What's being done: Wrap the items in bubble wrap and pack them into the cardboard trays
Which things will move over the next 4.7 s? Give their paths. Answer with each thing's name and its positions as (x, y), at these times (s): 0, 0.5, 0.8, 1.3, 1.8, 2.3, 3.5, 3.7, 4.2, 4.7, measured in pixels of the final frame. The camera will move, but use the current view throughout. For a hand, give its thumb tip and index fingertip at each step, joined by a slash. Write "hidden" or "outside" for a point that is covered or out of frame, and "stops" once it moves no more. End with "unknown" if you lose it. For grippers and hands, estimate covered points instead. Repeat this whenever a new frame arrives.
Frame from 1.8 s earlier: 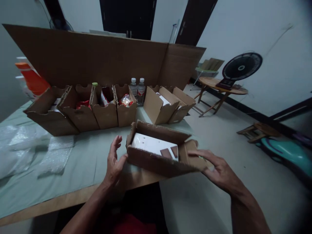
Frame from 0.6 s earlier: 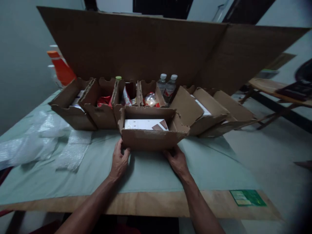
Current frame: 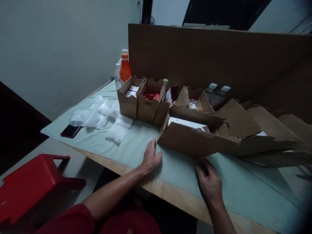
wide bubble wrap sheet: (97, 120) (97, 120) (97, 120) (97, 120) (97, 120) (97, 118) (139, 148) (147, 153) (153, 170) (145, 163)
left hand: (159, 153)/(157, 138) (160, 169)/(167, 164) (119, 143)/(125, 139) (112, 141)/(116, 137) (92, 122)/(89, 114) (95, 120)/(87, 112) (132, 138)/(134, 140) (144, 145)/(143, 147) (160, 174)/(152, 152) (134, 152)/(132, 145)
right hand: (197, 166)/(199, 159) (154, 168)/(153, 164) (135, 148)/(133, 146) (130, 128)/(127, 122) (125, 134)/(123, 131) (126, 133)/(124, 131) (136, 179)/(145, 156) (156, 172)/(150, 161) (161, 175)/(152, 170) (167, 176)/(164, 171)

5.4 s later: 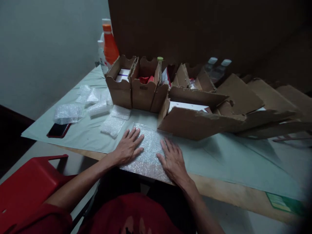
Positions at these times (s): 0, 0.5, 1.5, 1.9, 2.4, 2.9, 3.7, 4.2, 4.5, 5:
wide bubble wrap sheet: (148, 153) (148, 152) (150, 153) (147, 152) (132, 149) (133, 147) (131, 144) (126, 146) (126, 146) (131, 147)
long bubble wrap strip: (116, 122) (118, 121) (89, 103) stops
left hand: (142, 148)/(143, 136) (115, 122)/(116, 121) (152, 153)/(154, 140) (135, 147)/(136, 134) (119, 135)/(122, 126) (131, 145)/(134, 134) (113, 160)/(121, 152) (110, 136)/(115, 133) (111, 129)/(116, 123) (109, 173)/(122, 156)
right hand: (157, 152)/(159, 140) (160, 152)/(161, 141) (154, 152)/(157, 140) (164, 161)/(164, 149) (147, 158)/(148, 147) (135, 149)/(135, 137) (145, 167)/(138, 164) (143, 160)/(139, 153) (143, 160)/(141, 153) (147, 173)/(142, 166)

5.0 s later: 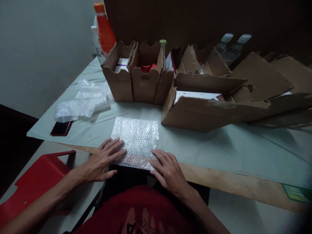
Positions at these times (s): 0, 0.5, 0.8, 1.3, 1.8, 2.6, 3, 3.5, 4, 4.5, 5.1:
wide bubble wrap sheet: (135, 142) (137, 138) (138, 135) (139, 134) (138, 134) (143, 145) (144, 143) (148, 140) (147, 134) (148, 135) (152, 134)
left hand: (115, 169)/(126, 152) (113, 147)/(116, 146) (116, 136)/(118, 137) (119, 131)/(117, 127) (120, 130)/(116, 131) (134, 122)/(138, 114) (131, 164)/(143, 151) (140, 154)/(145, 152) (142, 146)/(143, 138) (141, 148)/(142, 138) (143, 137)/(146, 134)
right hand: (153, 168)/(148, 161) (159, 152)/(155, 148) (158, 143)/(157, 134) (159, 140)/(159, 130) (156, 132)/(158, 124) (155, 157)/(153, 139) (155, 154)/(149, 149) (160, 163)/(157, 152) (152, 155)/(146, 148) (153, 153)/(147, 150) (151, 150)/(148, 142)

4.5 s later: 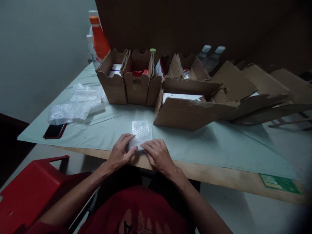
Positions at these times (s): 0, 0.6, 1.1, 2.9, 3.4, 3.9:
wide bubble wrap sheet: (141, 134) (146, 133) (142, 140) (206, 105) (214, 72) (214, 72)
left hand: (134, 146)/(136, 137) (137, 137)/(139, 134) (141, 140)/(137, 131) (155, 128)/(156, 127) (154, 127)/(154, 125) (175, 118)/(164, 102)
right hand: (146, 150)/(141, 148) (144, 148)/(141, 141) (144, 144)/(142, 141) (213, 100)/(214, 102) (260, 94)/(247, 94) (214, 115)/(212, 108)

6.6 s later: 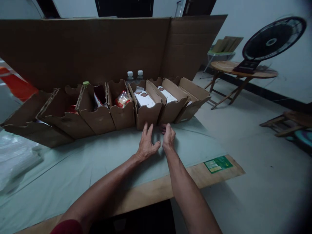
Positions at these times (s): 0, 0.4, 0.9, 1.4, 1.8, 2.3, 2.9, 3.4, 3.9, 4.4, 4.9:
cardboard tray with red and clear snack packet: (122, 105) (122, 105) (120, 103) (145, 147) (149, 146) (108, 133) (108, 134) (108, 136) (109, 133) (112, 128) (116, 127)
left hand: (160, 143)/(154, 125) (120, 161)/(121, 150) (108, 160)/(109, 153) (103, 161)/(97, 146) (124, 156)/(115, 137) (91, 152)/(82, 140) (92, 157)/(88, 149) (91, 156)/(86, 149) (93, 152)/(86, 142) (95, 150)/(87, 137) (18, 180)/(8, 170)
right hand: (169, 123)/(160, 125) (151, 124)/(149, 124) (123, 113)/(120, 109) (179, 169)/(172, 160) (163, 173)/(167, 162) (127, 148)/(130, 138) (128, 150)/(128, 143) (127, 151)/(127, 143) (127, 150)/(129, 143) (127, 146)/(132, 140) (130, 146)/(132, 139)

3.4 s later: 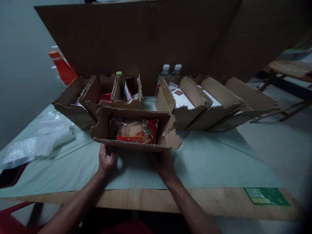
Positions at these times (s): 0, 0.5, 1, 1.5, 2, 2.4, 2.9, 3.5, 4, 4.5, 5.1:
cardboard tray with red and clear snack packet: (135, 131) (138, 129) (141, 125) (145, 124) (133, 128) stops
long bubble wrap strip: (46, 132) (46, 132) (46, 132) (46, 132) (49, 147) (113, 167) (130, 164) (132, 165) (132, 164) (131, 164) (133, 168)
left hand: (117, 148)/(112, 139) (118, 144)/(113, 132) (120, 142)/(114, 128) (57, 151)/(51, 141) (69, 156)/(73, 156) (118, 177)/(124, 170) (95, 164)/(96, 158) (117, 170)/(121, 157) (110, 176)/(115, 163) (108, 170)/(114, 164) (104, 163)/(104, 150)
right hand: (151, 151)/(151, 142) (150, 150)/(153, 143) (151, 146)/(156, 140) (154, 147)/(156, 139) (156, 157)/(157, 150) (123, 168)/(127, 155) (155, 160)/(157, 152) (126, 172)/(119, 163) (157, 181)/(151, 171) (156, 175)/(148, 172) (160, 163)/(159, 156)

